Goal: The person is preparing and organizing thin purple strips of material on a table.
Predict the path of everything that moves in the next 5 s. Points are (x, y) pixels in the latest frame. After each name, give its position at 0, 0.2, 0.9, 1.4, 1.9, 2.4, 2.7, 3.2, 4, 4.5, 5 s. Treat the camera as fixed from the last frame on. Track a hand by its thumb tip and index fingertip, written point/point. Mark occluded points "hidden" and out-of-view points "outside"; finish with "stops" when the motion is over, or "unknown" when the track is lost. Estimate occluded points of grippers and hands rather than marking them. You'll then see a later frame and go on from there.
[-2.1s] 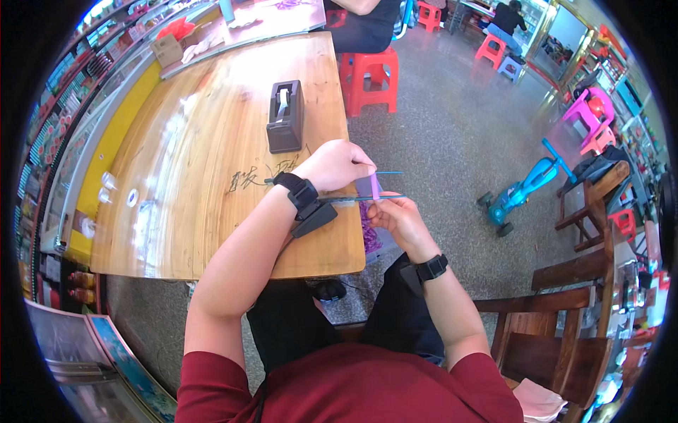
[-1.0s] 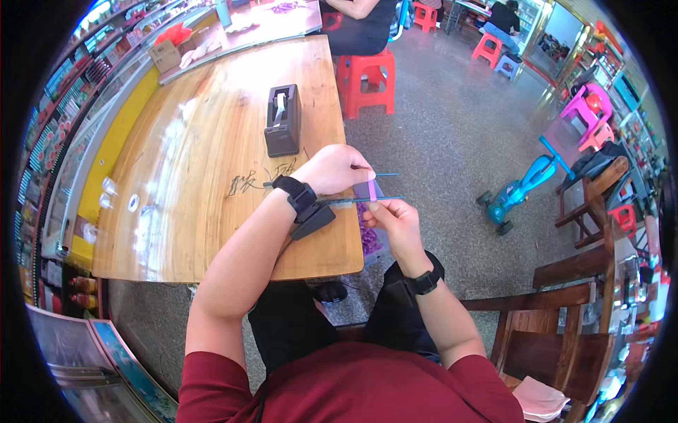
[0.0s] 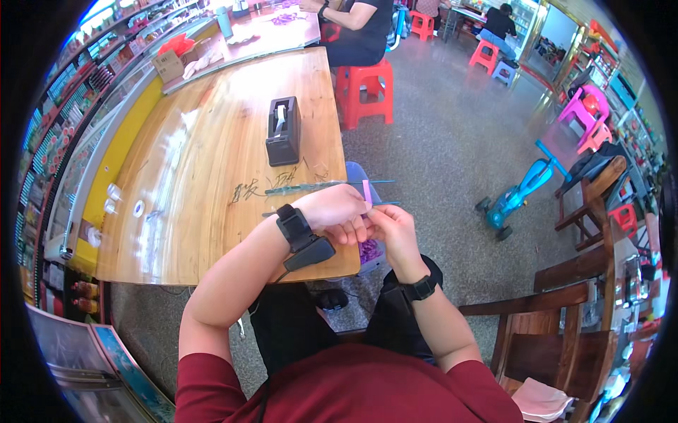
piece of clear tape: hidden hidden (289, 122) (286, 126) (285, 152) (329, 147) (368, 187) hidden hidden hidden hidden
left hand: (368, 205)/(365, 221) (369, 201)/(368, 215) (381, 205)/(381, 219) (382, 201)/(380, 219) (386, 210)/(380, 222) (380, 203)/(378, 218) (373, 205)/(372, 217) (371, 206)/(371, 213) unknown
right hand: (371, 209)/(365, 213) (372, 208)/(366, 213) (290, 120)/(300, 127) (284, 122)/(291, 124) (285, 149)/(291, 155) (328, 147)/(337, 155) (369, 187)/(378, 188) (371, 192)/(381, 186) (373, 185)/(371, 178) (376, 193)/(370, 193) (401, 189)/(389, 187)

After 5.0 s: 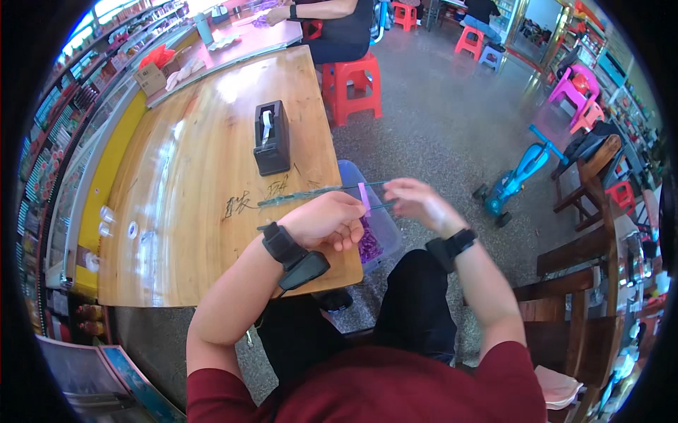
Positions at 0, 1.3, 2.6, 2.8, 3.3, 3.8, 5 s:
small folded purple ribbon bundle: (364, 198) (364, 200) (366, 196) (367, 197) (366, 197) (367, 203) (378, 208)
left hand: (365, 210)/(367, 219) (362, 210)/(366, 217) (368, 209)/(370, 221) (369, 209)/(368, 221) (368, 210)/(367, 221) (368, 209)/(367, 220) (378, 199)/(385, 203)
right hand: (399, 188)/(386, 187) (364, 198)/(350, 197) (370, 187)/(376, 191) (375, 190)/(380, 194) (377, 191)/(373, 197) (364, 188)/(362, 199) (388, 208)/(377, 219)

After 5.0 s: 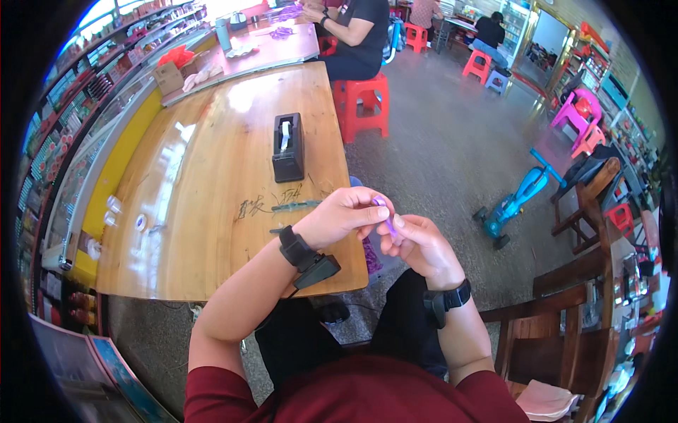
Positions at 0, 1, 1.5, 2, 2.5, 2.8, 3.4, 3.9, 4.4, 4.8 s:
small folded purple ribbon bundle: (387, 219) (388, 220) (405, 263) hidden hidden hidden hidden hidden hidden hidden
left hand: (387, 210)/(394, 215) (383, 201)/(388, 206) (376, 196)/(380, 201) (373, 198)/(377, 204) (368, 193)/(373, 197) (365, 189)/(371, 191) (373, 188)/(379, 191) (325, 139)/(331, 143) (217, 133)/(213, 131) (218, 126)/(214, 125)
right hand: (396, 220)/(385, 229) (394, 222)/(386, 227) (408, 261)/(405, 268) (387, 250)/(385, 253) (365, 252)/(362, 243) (346, 260)/(344, 253) (352, 261)/(349, 254) (352, 257)/(349, 250) (353, 274)/(350, 267) (353, 285)/(350, 275)

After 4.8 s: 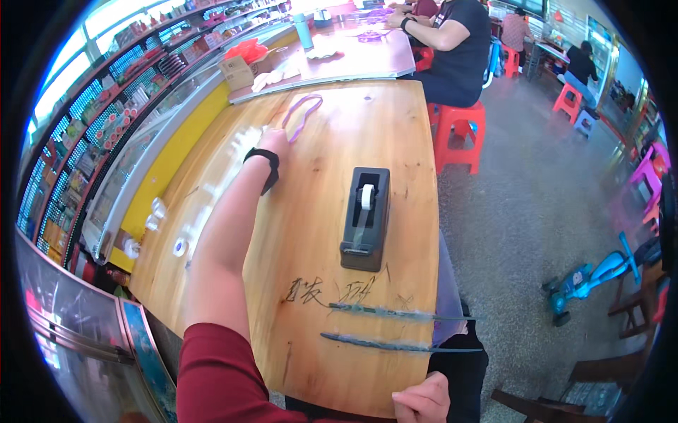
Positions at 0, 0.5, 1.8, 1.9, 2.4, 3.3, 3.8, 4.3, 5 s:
long purple ribbon loop: (301, 117) (210, 302) outside outside (465, 421) outside outside outside outside
left hand: (285, 147)/(281, 144) (271, 275)/(271, 271) outside outside outside outside outside/(414, 421) outside outside
right hand: (398, 400)/(397, 397) (406, 381)/(402, 379) (443, 398)/(440, 390) (447, 393)/(445, 385) (523, 343)/(521, 332) (528, 353)/(524, 345) outside/(483, 418) outside/(489, 416) (508, 411)/(514, 396)

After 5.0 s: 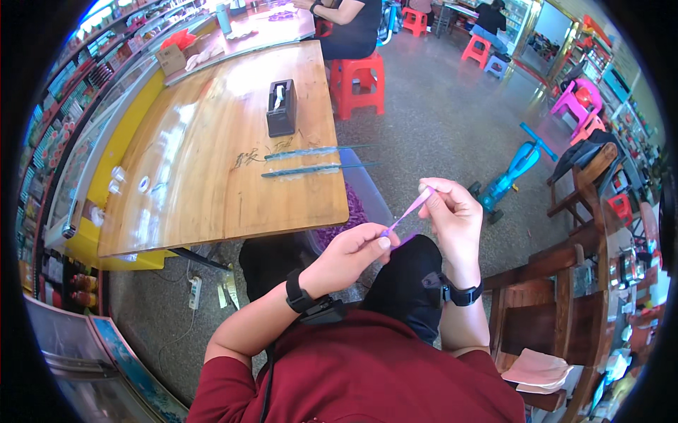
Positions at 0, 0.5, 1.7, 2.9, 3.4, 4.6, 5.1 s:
long purple ribbon loop: (397, 224) hidden (363, 242) (393, 219) (381, 168) (361, 161) (359, 176)
left hand: (391, 244)/(398, 243) (383, 251)/(387, 263) (358, 222)/(357, 238) (351, 279)/(357, 272) (365, 273)/(374, 255) (350, 150)/(363, 142) (345, 153)/(359, 148)
right hand: (426, 195)/(423, 179) (391, 246)/(386, 239) (385, 224)/(378, 200) (430, 168)/(424, 162) (384, 154)/(379, 145) (361, 153)/(353, 150) (350, 180)/(346, 180)

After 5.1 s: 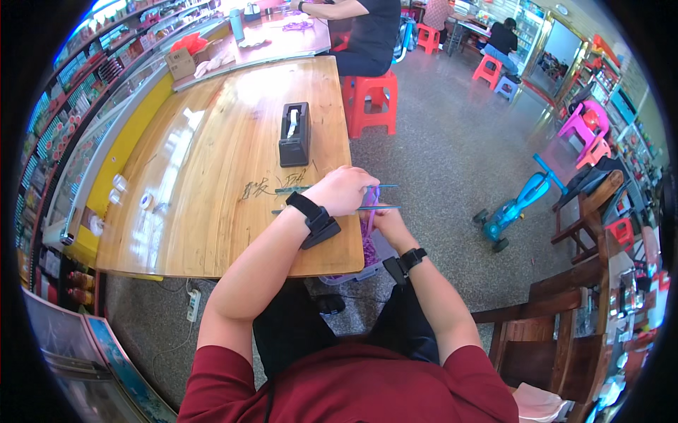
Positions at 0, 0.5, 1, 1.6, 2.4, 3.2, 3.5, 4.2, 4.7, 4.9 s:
long purple ribbon loop: (372, 211) (368, 231) (370, 250) (373, 260) stops
left hand: (360, 189)/(375, 184) (360, 189)/(375, 184) (359, 185)/(370, 179) (367, 313)/(371, 305) (372, 317)/(368, 319) (379, 317)/(376, 318) stops
right hand: (362, 213)/(357, 212) (357, 272)/(355, 276) (368, 311)/(367, 315) (372, 326)/(368, 331) (383, 304)/(378, 306) (375, 225)/(369, 223) (374, 215)/(370, 210) (369, 214)/(363, 209) stops

